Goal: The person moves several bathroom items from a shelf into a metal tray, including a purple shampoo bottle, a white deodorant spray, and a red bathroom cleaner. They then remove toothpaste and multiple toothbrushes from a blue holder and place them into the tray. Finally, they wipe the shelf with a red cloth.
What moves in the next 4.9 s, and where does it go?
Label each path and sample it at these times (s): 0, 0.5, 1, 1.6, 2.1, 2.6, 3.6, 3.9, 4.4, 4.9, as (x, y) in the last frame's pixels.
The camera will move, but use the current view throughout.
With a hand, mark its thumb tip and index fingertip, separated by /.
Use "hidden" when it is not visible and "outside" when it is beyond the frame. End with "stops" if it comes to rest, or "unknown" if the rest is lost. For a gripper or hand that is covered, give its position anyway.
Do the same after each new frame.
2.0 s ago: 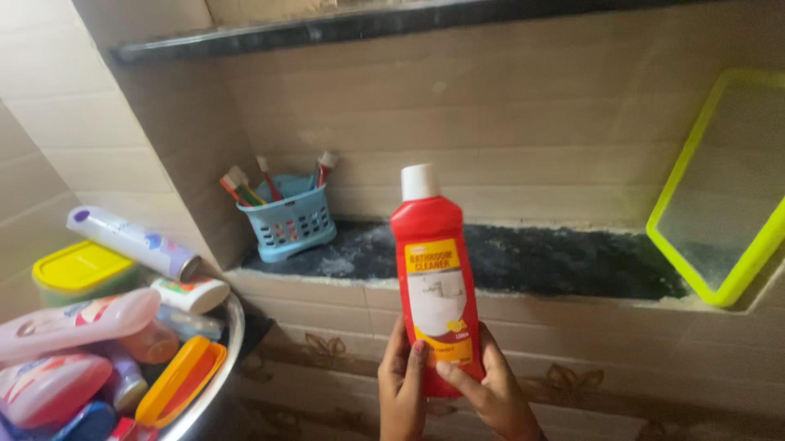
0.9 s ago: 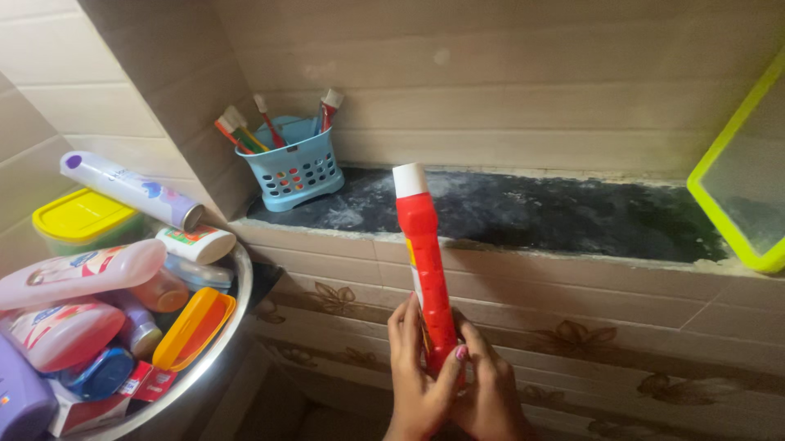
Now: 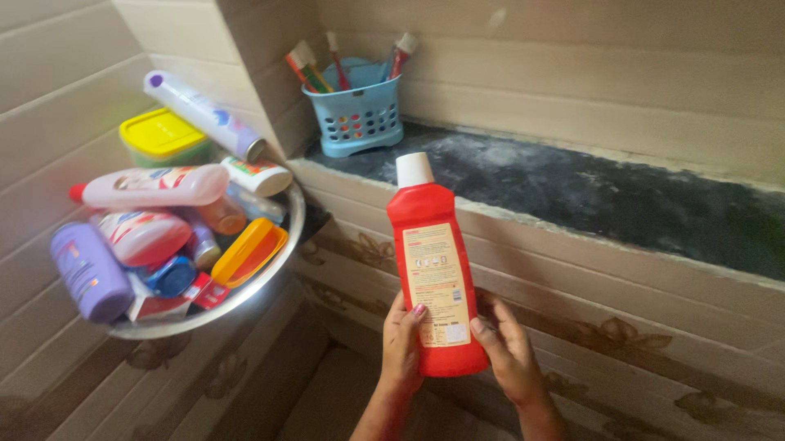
red bathroom cleaner bottle: (433, 269) (385, 293) (210, 393) outside outside hidden hidden hidden hidden hidden
left hand: (421, 306)/(428, 281) (397, 330)/(365, 298) (313, 398)/(295, 353) outside/(202, 439) outside outside outside unknown
right hand: (476, 320)/(468, 292) (442, 333)/(433, 304) (330, 424)/(325, 378) outside/(249, 419) outside outside outside outside unknown

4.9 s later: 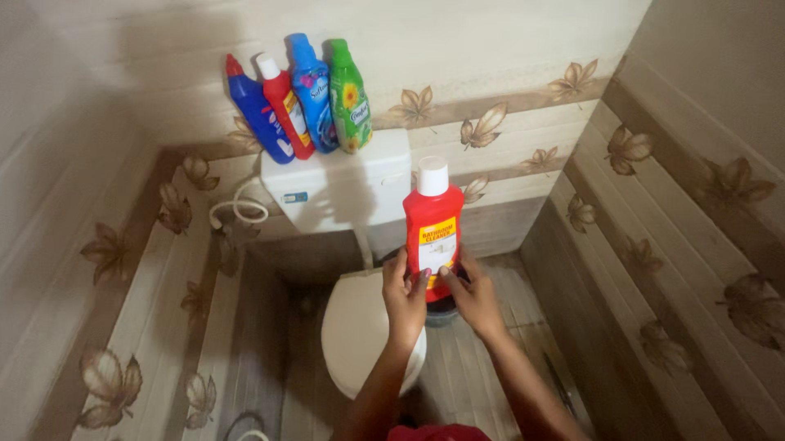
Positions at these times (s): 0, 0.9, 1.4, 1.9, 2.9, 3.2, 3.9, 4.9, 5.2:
red bathroom cleaner bottle: (433, 235) (353, 86) (351, 81) (348, 74) (348, 84) (338, 69) (338, 69) hidden hidden
left hand: (427, 271)/(407, 244) (394, 169)/(374, 150) (397, 172)/(370, 150) (398, 179)/(368, 155) (398, 189)/(373, 165) (396, 197)/(380, 169) (438, 217)/(430, 177) (599, 397)/(641, 356) outside/(685, 422)
right hand: (445, 273)/(451, 246) (392, 166)/(405, 145) (390, 162)/(404, 141) (391, 162)/(402, 141) (394, 172)/(408, 150) (405, 187)/(410, 161) (439, 213)/(463, 183) (600, 401)/(658, 383) outside

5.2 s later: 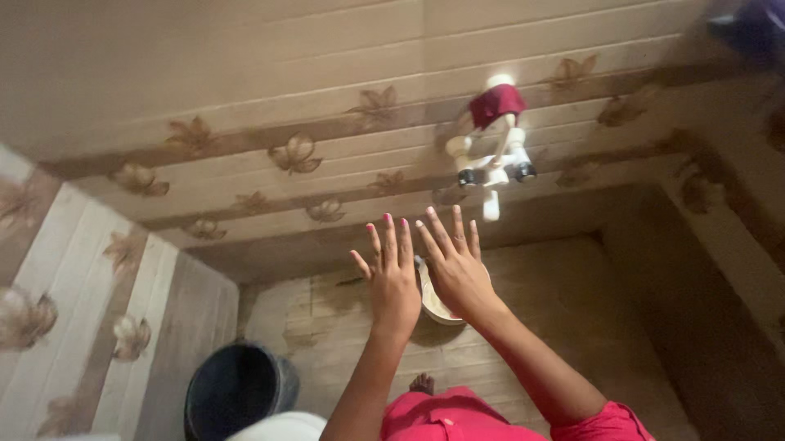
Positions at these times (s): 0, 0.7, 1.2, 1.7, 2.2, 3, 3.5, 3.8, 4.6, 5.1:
left hand: (415, 264)/(403, 222) (501, 272)/(515, 229) (594, 300)/(626, 263) (724, 350)/(771, 324) outside outside outside outside outside outside
right hand: (427, 262)/(421, 223) (513, 279)/(532, 240) (606, 316)/(643, 277) (729, 380)/outside outside outside outside outside outside outside

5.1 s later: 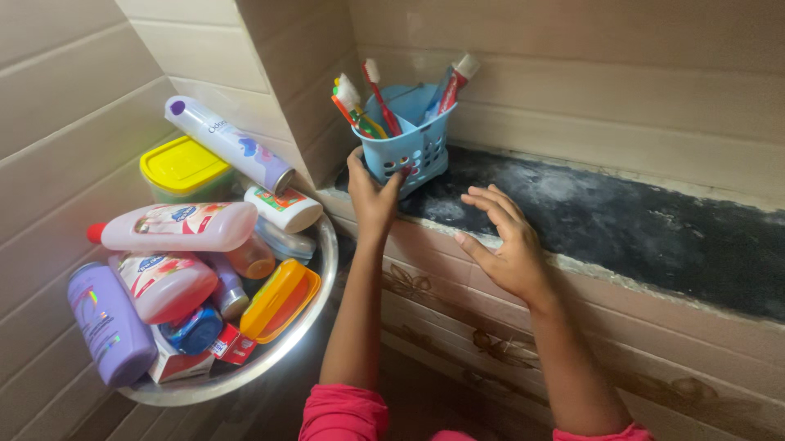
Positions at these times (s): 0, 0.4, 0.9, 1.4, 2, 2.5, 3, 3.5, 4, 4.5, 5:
blue plastic toothbrush holder: (405, 143) (404, 165) (377, 232) (385, 336) (349, 388) (335, 403) (327, 399) (328, 393) (325, 389) (327, 383) (375, 285)
red and blue toothpaste tube: (449, 92) (449, 92) (449, 92) (449, 92) (363, 357) (312, 388) (348, 354) (331, 246) (305, 244) (300, 252) (294, 251)
left hand: (405, 168)/(370, 147) (406, 204)/(366, 175) (374, 276)/(334, 242) (374, 386)/(332, 336) (342, 430)/(308, 379) (317, 440)/(282, 392) outside/(274, 402) outside/(273, 401) outside/(272, 398) (314, 439)/(266, 389) (355, 339)/(308, 286)
right hand: (458, 236)/(466, 200) (460, 233)/(466, 198) (473, 228)/(472, 194) (436, 305)/(423, 250) (345, 390)/(339, 315) (299, 418)/(290, 341) (342, 361)/(344, 309) (333, 225)/(350, 197) (294, 230)/(324, 209) (300, 238)/(318, 214) (443, 190)/(412, 184)

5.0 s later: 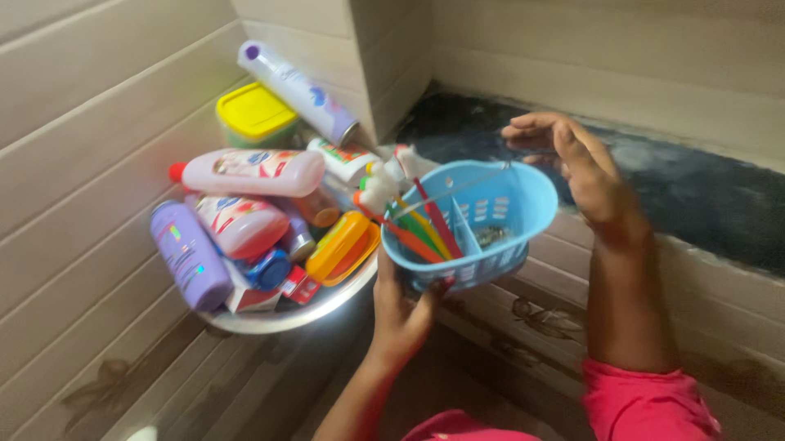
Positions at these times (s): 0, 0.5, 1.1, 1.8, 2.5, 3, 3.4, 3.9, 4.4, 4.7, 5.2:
blue plastic toothbrush holder: (469, 227) (527, 131) (521, 148) (537, 133) stops
U-shaped metal tongue cleaner: (456, 187) (456, 187) (511, 85) outside (292, 90) (258, 90) (263, 120) (255, 150) (255, 151) (249, 154) (235, 155)
left hand: (446, 277)/(402, 224) (500, 176)/(468, 118) (509, 167)/(468, 117) (484, 207)/(435, 155) (366, 282)/(318, 239) (327, 293)/(287, 262) (305, 289)/(271, 271) (301, 291)/(270, 272) (308, 286)/(273, 268) (311, 286)/(275, 266) (336, 275)/(291, 253)
right hand: (569, 127)/(517, 125) (571, 107)/(575, 85) (518, 102)/(514, 81) (563, 22)/(563, 8) (365, 122)/(361, 109) (315, 131)/(315, 122) (310, 147)/(311, 136) (307, 146)/(304, 138) (304, 145)/(303, 142) (302, 144)/(303, 142) (316, 175)/(312, 152)

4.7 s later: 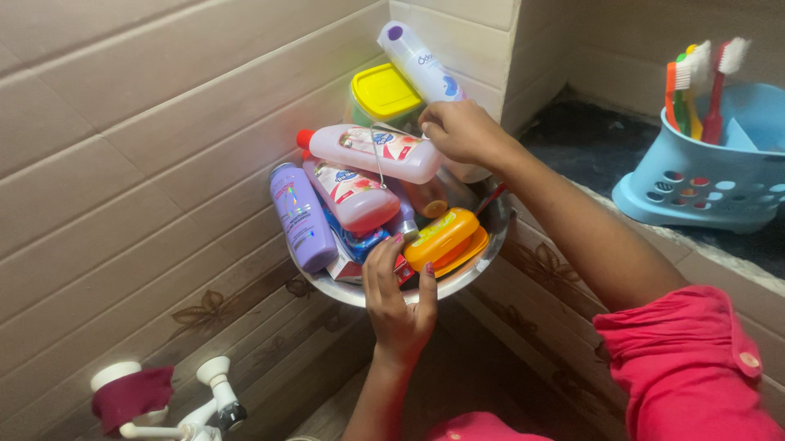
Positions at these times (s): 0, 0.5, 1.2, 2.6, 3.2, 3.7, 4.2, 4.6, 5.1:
blue plastic toothbrush holder: (711, 162) (711, 162) (711, 162) (703, 171) (693, 163) (694, 154) (728, 151) stops
red toothbrush: (716, 100) (716, 100) (716, 100) (701, 94) outside outside (700, 197) (600, 243) (545, 270)
left hand: (424, 267)/(399, 240) (455, 262)/(424, 231) (595, 258)/(574, 205) (669, 187)/(626, 136) (663, 195)/(619, 142) (652, 191)/(614, 138) (634, 222)/(635, 196) (588, 307)/(593, 294) (511, 319)/(516, 314)
right hand: (429, 125)/(426, 123) (457, 158)/(455, 134) (616, 210)/(619, 177) (694, 110)/(710, 105) (773, 86)/outside outside (689, 198)/(702, 186) (593, 245)/(604, 234) (546, 272)/(535, 259)

